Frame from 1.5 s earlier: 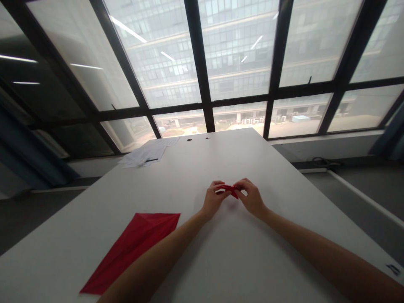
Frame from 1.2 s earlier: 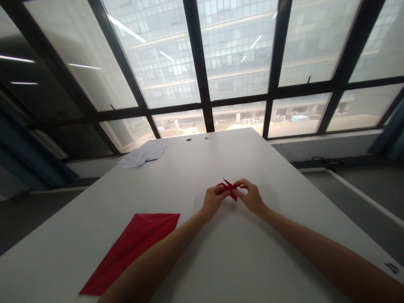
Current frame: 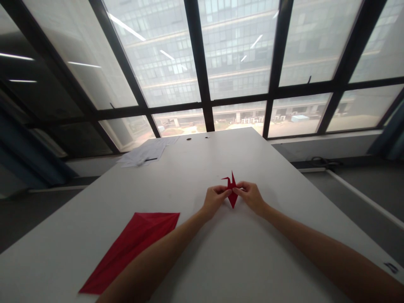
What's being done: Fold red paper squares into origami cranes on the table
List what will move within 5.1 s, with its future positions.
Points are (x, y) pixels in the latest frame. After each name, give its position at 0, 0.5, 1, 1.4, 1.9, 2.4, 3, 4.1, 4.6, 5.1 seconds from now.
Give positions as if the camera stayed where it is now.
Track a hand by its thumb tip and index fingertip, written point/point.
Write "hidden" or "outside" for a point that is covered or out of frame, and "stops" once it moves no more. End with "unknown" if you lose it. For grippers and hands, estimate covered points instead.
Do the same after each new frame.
red origami crane: (232, 192) (231, 192) (232, 191) (233, 191) (231, 191) (232, 190) (233, 190) (235, 178) (220, 167) (220, 166)
left hand: (233, 190)/(232, 190) (232, 189)/(231, 192) (230, 187)/(229, 190) (232, 188)/(232, 189) (230, 187)/(228, 192) (228, 185)/(231, 190) (234, 190)/(233, 189) (213, 185)/(210, 175) stops
right hand: (233, 188)/(233, 189) (233, 189)/(232, 190) (234, 187)/(235, 190) (235, 187)/(236, 191) (234, 186)/(232, 188) (233, 187)/(233, 190) (236, 184)/(235, 180) (239, 173)/(238, 174) (223, 163)/(222, 161) (222, 168)/(220, 157)

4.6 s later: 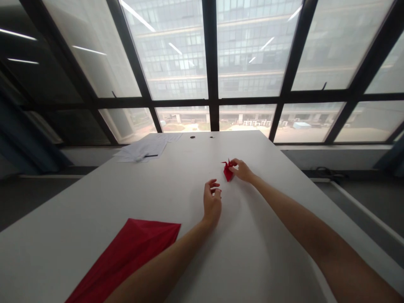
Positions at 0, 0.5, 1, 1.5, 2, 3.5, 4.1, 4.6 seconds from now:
red paper square: (128, 254) (128, 254) (128, 254) (128, 254) (140, 272) (206, 241) (232, 223) (248, 223)
red paper square: hidden hidden hidden hidden hidden hidden (176, 277) (141, 294)
left hand: (218, 189)/(216, 181) (219, 190)/(218, 181) (218, 188)/(216, 181) (204, 162)/(202, 156) (151, 258)/(161, 239) (167, 249)/(173, 244) (160, 258)/(175, 247) (200, 220)/(206, 213)
right hand: (231, 168)/(230, 165) (229, 173)/(228, 160) (242, 169)/(241, 162) (246, 199)/(241, 196) (244, 202)/(239, 200) (222, 232)/(215, 230) (242, 223)/(230, 209) (258, 219)/(245, 207)

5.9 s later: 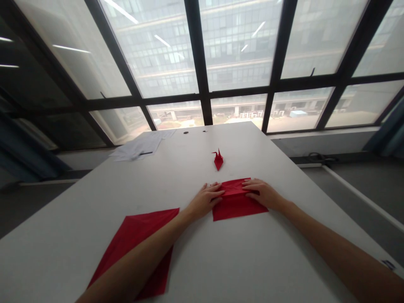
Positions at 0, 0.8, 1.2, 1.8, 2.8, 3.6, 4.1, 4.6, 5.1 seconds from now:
left hand: (221, 198)/(227, 191) (214, 185)/(215, 174) (233, 213)/(239, 193) (233, 213)/(233, 188) (228, 205)/(234, 203) (221, 193)/(227, 192) (206, 179)/(209, 170) (228, 204)/(228, 187) (225, 202)/(226, 185)
right hand: (246, 194)/(240, 190) (249, 182)/(248, 175) (248, 192)/(243, 179) (235, 202)/(236, 185) (236, 199)/(235, 188) (242, 192)/(239, 194) (244, 184)/(245, 185) (242, 194)/(236, 183) (241, 197)/(235, 188)

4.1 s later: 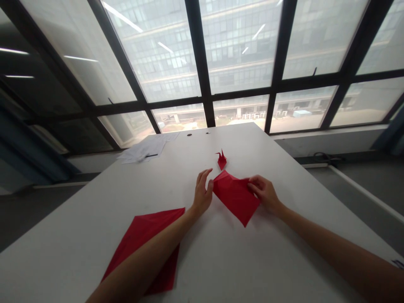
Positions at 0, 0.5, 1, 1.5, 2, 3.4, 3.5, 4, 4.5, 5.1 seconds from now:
left hand: (211, 179)/(213, 170) (232, 203)/(233, 186) (230, 201)/(230, 184) (222, 189)/(229, 188) (227, 195)/(231, 194) (219, 187)/(225, 185) (220, 187)/(228, 189) (235, 212)/(240, 192) (230, 205)/(231, 186) (231, 201)/(235, 196)
right hand: (248, 183)/(249, 185) (246, 193)/(240, 183) (245, 197)/(239, 187) (251, 187)/(248, 189) (250, 189)/(247, 191) (249, 186)/(246, 175) (249, 186)/(246, 176) (240, 202)/(233, 188) (246, 192)/(243, 182) (243, 199)/(239, 201)

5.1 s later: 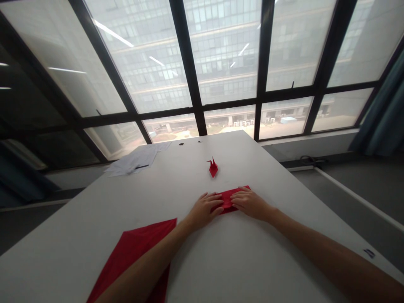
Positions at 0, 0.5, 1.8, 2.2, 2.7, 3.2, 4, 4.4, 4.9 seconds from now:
red paper square: (229, 200) (231, 202) (209, 200) (250, 199) (261, 213) (236, 207) stops
left hand: (223, 209)/(226, 203) (203, 188)/(209, 184) (182, 182)/(190, 178) (214, 197)/(219, 187) (218, 199)/(224, 196) (227, 216)/(232, 202) (222, 208)/(226, 199) (220, 205)/(226, 199) (220, 208)/(227, 196)
right hand: (234, 205)/(231, 208) (240, 195)/(234, 198) (215, 187)/(211, 189) (261, 198)/(259, 199) (287, 215)/(271, 217) (251, 211)/(244, 205) (247, 197)/(243, 196) (244, 204)/(241, 200) (242, 209)/(239, 201)

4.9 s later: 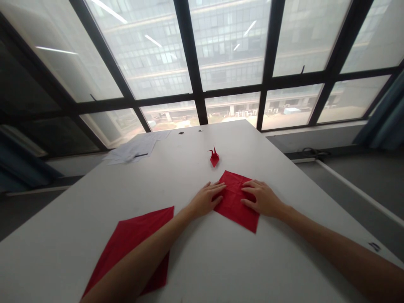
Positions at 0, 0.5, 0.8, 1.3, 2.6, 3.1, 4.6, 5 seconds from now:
left hand: (221, 198)/(228, 186) (221, 194)/(226, 186) (221, 193)/(222, 193) (215, 186)/(217, 188) (217, 189)/(219, 184) (221, 197)/(227, 187) (217, 186)/(221, 185) (220, 193)/(224, 192)
right hand: (243, 199)/(240, 191) (245, 195)/(238, 188) (246, 193)/(244, 195) (247, 189)/(245, 191) (243, 196)/(248, 202) (247, 193)/(241, 187) (248, 187)/(246, 187) (248, 191)/(246, 193)

